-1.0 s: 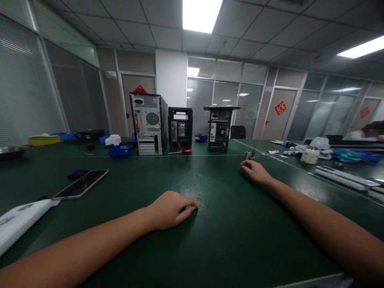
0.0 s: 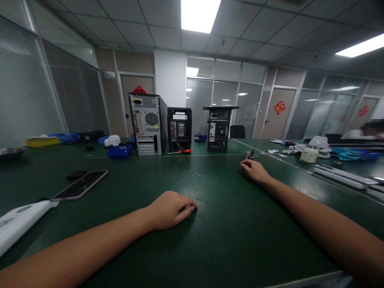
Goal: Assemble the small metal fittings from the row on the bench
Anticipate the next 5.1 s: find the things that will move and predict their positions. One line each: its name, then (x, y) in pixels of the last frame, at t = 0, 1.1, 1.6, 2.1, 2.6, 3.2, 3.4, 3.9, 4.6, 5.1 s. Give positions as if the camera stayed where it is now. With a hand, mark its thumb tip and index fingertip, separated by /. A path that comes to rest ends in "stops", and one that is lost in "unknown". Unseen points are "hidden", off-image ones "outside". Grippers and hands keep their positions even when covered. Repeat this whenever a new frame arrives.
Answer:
right hand: (242, 165)/(240, 165) (241, 164)/(240, 163) (241, 164)/(240, 163) (240, 165)/(240, 164) (239, 164)/(242, 165) (241, 165)/(239, 164) (240, 165)/(238, 163) (239, 165)/(238, 164) (239, 166)/(241, 169) (237, 173)/(234, 165)

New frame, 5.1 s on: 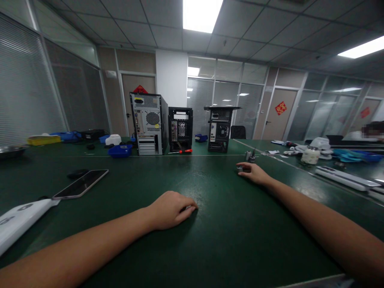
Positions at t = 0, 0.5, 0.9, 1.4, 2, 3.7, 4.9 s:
small silver metal fitting: (241, 170) (211, 183) (196, 202) (206, 183) (198, 211) hidden hidden
small metal fitting assembly: (188, 207) (187, 200) (186, 201) (185, 200) (192, 212) (185, 212) (184, 212)
left hand: (194, 209)/(198, 210) (193, 202)/(194, 198) (192, 201)/(189, 204) (191, 201)/(190, 203) (192, 209)/(191, 213) (188, 210)/(195, 209) (187, 210)/(193, 210)
right hand: (240, 174)/(236, 166) (212, 186)/(204, 178) (201, 205)/(191, 198) (207, 189)/(197, 179) (201, 207)/(194, 205) (251, 164)/(250, 162) (262, 166)/(258, 165)

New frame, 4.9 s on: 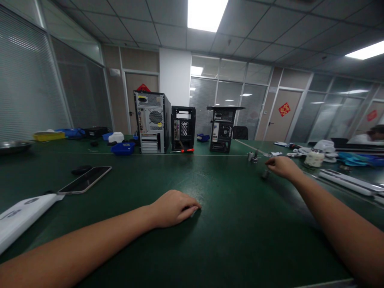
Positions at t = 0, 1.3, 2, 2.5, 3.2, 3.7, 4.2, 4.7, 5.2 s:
small silver metal fitting: (265, 174) (265, 174) (265, 174) (266, 174) (264, 174) (243, 180) (213, 188) (210, 198) (209, 192)
small metal fitting assembly: (193, 211) hidden hidden hidden hidden hidden (192, 197) (200, 201) (196, 199)
left hand: (197, 209)/(202, 210) (197, 209)/(202, 210) (197, 210)/(202, 211) (199, 211)/(204, 211) (199, 212)/(204, 213) (199, 211)/(204, 211) (199, 199)/(200, 198) (203, 204)/(202, 205) (200, 202)/(202, 201)
right hand: (269, 167)/(266, 166) (268, 167)/(265, 167) (262, 170)/(268, 173) (266, 170)/(263, 170) (263, 174)/(259, 172) (250, 170)/(244, 169) (211, 194)/(205, 185) (209, 208)/(203, 194) (210, 195)/(204, 186)

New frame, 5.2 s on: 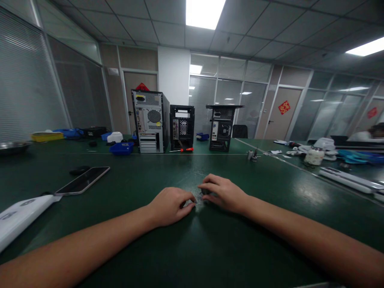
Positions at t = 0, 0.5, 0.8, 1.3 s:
small silver metal fitting: (203, 196) (203, 203) (201, 205) hidden
small metal fitting assembly: (188, 203) (191, 205) (191, 206) (180, 211)
left hand: (193, 206)/(195, 205) (195, 209)/(195, 209) (196, 210)/(195, 211) (188, 214)/(191, 214)
right hand: (203, 199)/(197, 189) (202, 212)/(198, 202) (200, 210)/(199, 204) (242, 162)/(241, 164)

